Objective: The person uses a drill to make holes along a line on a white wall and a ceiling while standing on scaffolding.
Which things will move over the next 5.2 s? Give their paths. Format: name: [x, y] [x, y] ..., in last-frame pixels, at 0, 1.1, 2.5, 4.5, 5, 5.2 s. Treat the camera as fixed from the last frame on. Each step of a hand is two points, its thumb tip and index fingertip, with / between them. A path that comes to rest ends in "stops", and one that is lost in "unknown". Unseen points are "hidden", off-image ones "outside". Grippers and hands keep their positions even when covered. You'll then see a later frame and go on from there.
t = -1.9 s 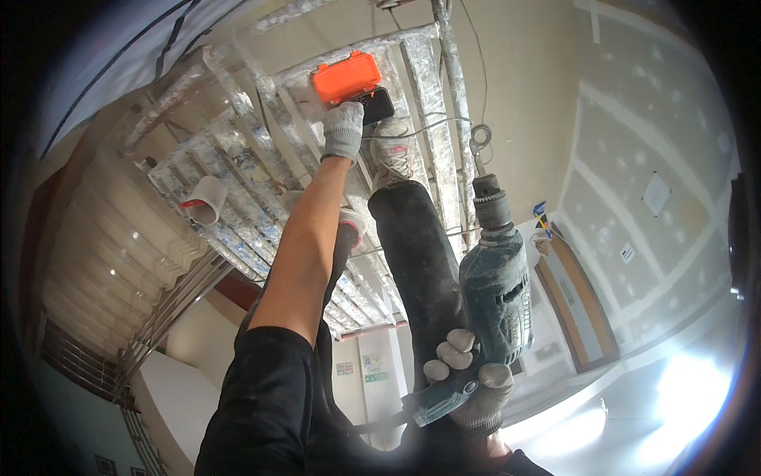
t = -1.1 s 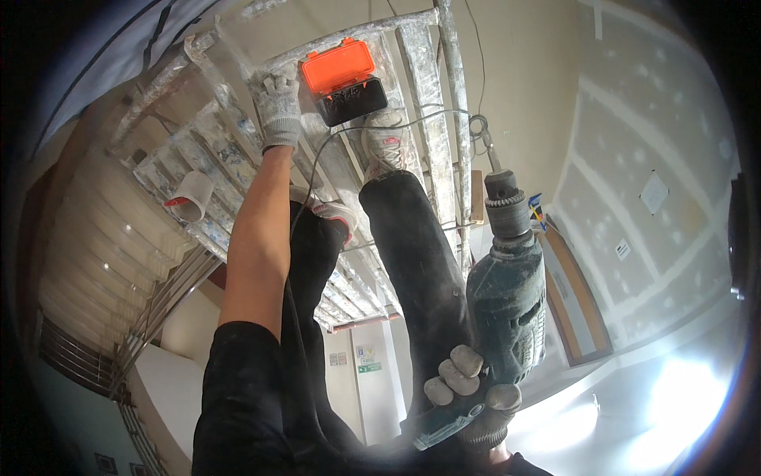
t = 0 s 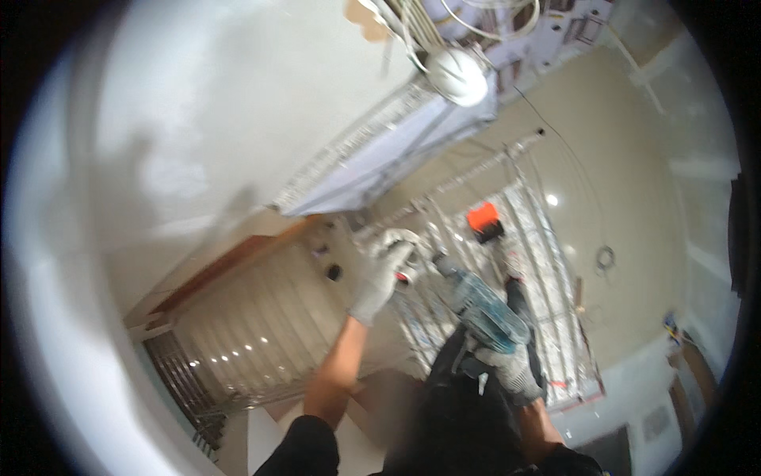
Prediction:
teal corded electric drill: [485, 314] [432, 341] [430, 367] outside hidden hidden
black drywall screw: hidden [248, 284] [186, 351] hidden hidden hidden
left hand: [407, 246]/[413, 242] [278, 284]/[285, 280] [230, 341]/[225, 343] unknown
right hand: [478, 354]/[477, 324] [439, 387]/[430, 357] [445, 414]/[434, 357] outside outside/[149, 449] outside/[141, 424]

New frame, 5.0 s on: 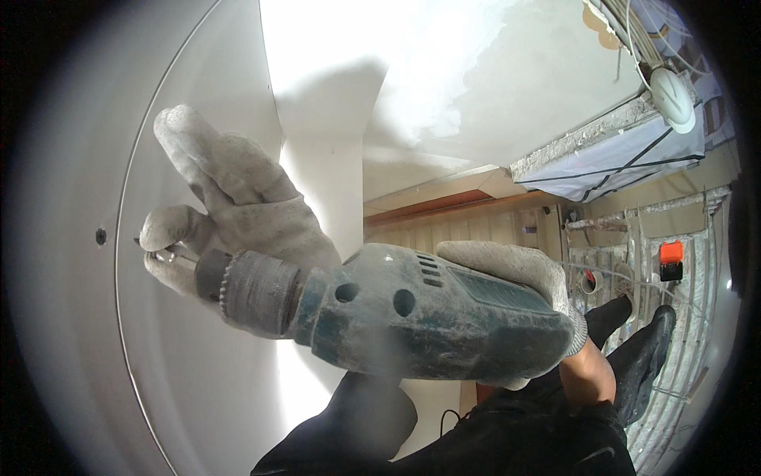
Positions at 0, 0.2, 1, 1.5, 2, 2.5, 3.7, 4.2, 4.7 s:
teal corded electric drill: [416, 315] [418, 306] [418, 300] [404, 305] [397, 295] [394, 294] [393, 293] [389, 286] [376, 289]
black drywall screw: [137, 240] [137, 242] [129, 240] [163, 238] [181, 217] [183, 221] [179, 228] stops
left hand: [273, 327]/[312, 279] [299, 331]/[351, 279] [284, 338]/[345, 272] [277, 332]/[346, 263] [262, 335]/[333, 254] [258, 331]/[336, 253] [256, 330]/[319, 248] [247, 324]/[306, 250] [240, 317]/[291, 250]
right hand: [479, 356]/[450, 251] [480, 339]/[454, 239] [460, 312]/[442, 232] [451, 317]/[437, 243] [443, 341]/[432, 238] [439, 317]/[429, 232] [436, 334]/[420, 233] [433, 331]/[415, 229] [422, 318]/[408, 231]

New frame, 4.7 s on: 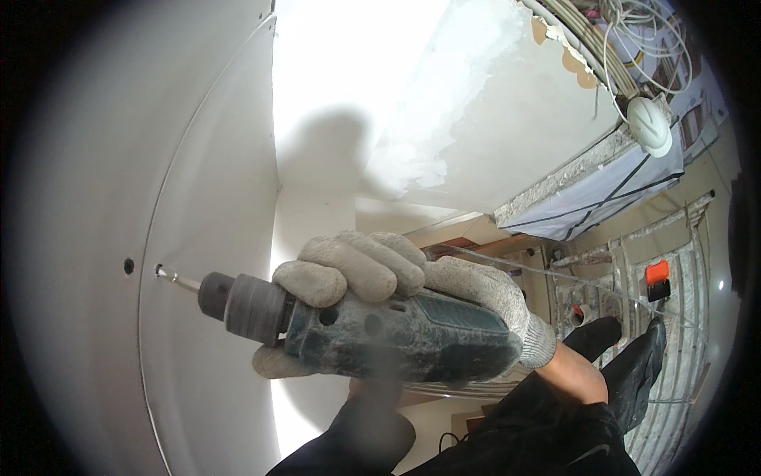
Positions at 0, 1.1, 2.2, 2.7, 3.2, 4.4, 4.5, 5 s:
teal corded electric drill: [388, 333] [576, 322] [668, 340] [661, 343] [672, 343] [655, 352] [655, 352] [626, 334]
black drywall screw: [159, 270] [83, 290] hidden hidden hidden hidden hidden hidden
left hand: [252, 364]/[320, 295] [554, 301]/[561, 302] [605, 336]/[607, 331] [654, 295]/[651, 293] [651, 296]/[651, 295] [649, 295]/[648, 291] [649, 296]/[650, 293] [599, 285]/[605, 286]
right hand: [427, 359]/[409, 279] [590, 336]/[576, 332] [660, 354]/[663, 346] [653, 360]/[648, 359] [662, 360]/[657, 359] [642, 371]/[647, 362] [641, 372]/[647, 362] [615, 362]/[622, 343]

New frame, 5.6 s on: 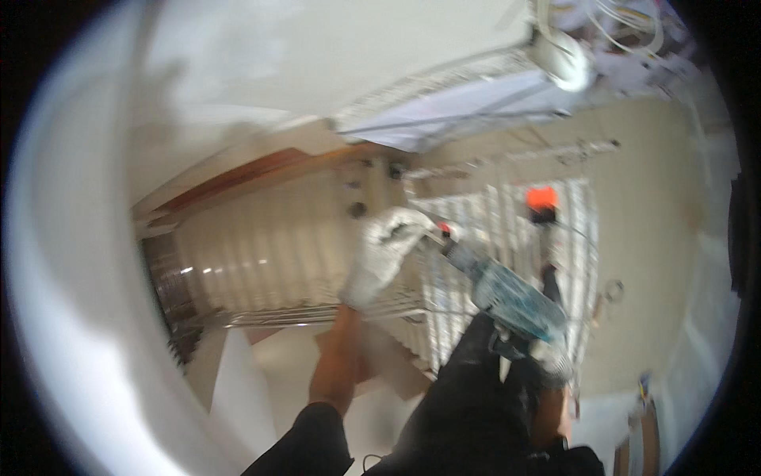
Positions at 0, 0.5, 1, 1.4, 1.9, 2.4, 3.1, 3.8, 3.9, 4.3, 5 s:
teal corded electric drill: [514, 302] [407, 358] [288, 373] [165, 345] [146, 363] [146, 365] [157, 376] [157, 375] [159, 375] [134, 373] [373, 265]
black drywall screw: [398, 230] [212, 300] [70, 352] hidden hidden hidden hidden hidden hidden hidden hidden
left hand: [421, 227]/[428, 226] [173, 372]/[163, 322] [75, 391]/[81, 343] [87, 382]/[75, 363] [133, 427]/[67, 385] [124, 417]/[64, 384] [130, 434]/[73, 396] [125, 434]/[75, 409] [128, 438]/[78, 411] unknown
right hand: [523, 346]/[515, 302] [453, 373]/[419, 331] [362, 409]/[298, 362] [211, 359]/[190, 347] [210, 390]/[190, 365] [216, 383]/[197, 363] [238, 408]/[218, 386] [250, 398]/[212, 380] [248, 401]/[209, 380] [233, 414]/[191, 382] [409, 298]/[375, 277]

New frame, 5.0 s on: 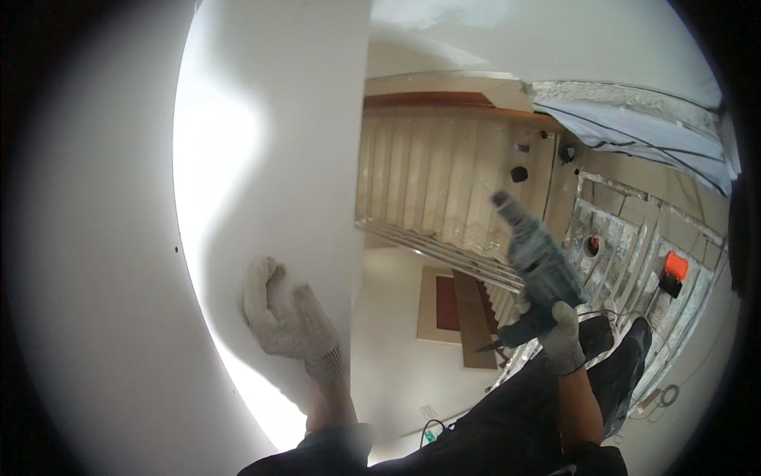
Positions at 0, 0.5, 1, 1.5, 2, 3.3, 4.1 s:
teal corded electric drill: [541, 268] [622, 332] [623, 357] [627, 356] [618, 350] [612, 373] [609, 365]
left hand: [288, 277]/[263, 262] [313, 295]/[299, 273] unknown
right hand: [554, 308]/[536, 276] [611, 334]/[611, 329] [615, 353]/[617, 348] [617, 358]/[617, 355] [607, 357]/[608, 355] [599, 382]/[602, 376] [597, 370]/[600, 367]

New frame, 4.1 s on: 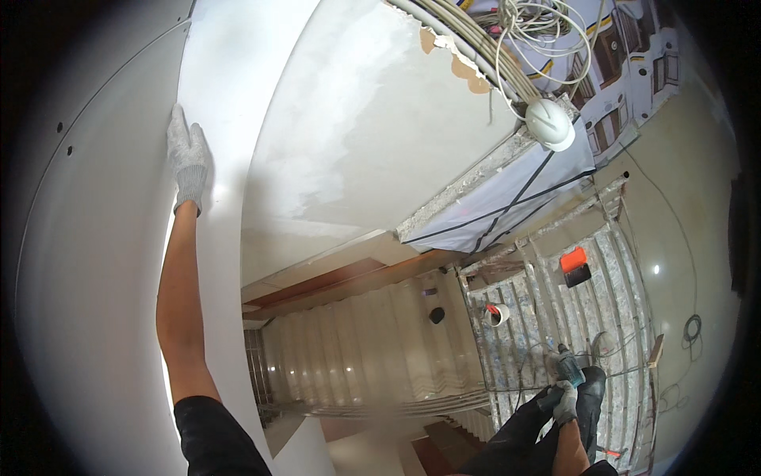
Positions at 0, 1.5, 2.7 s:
teal corded electric drill: [570, 370] [580, 356] [601, 341]
left hand: [194, 122]/[176, 104] [88, 198]/[73, 185] [546, 335]/[552, 324]
right hand: [560, 383]/[563, 379] [572, 372]/[573, 365] [583, 358]/[596, 349]

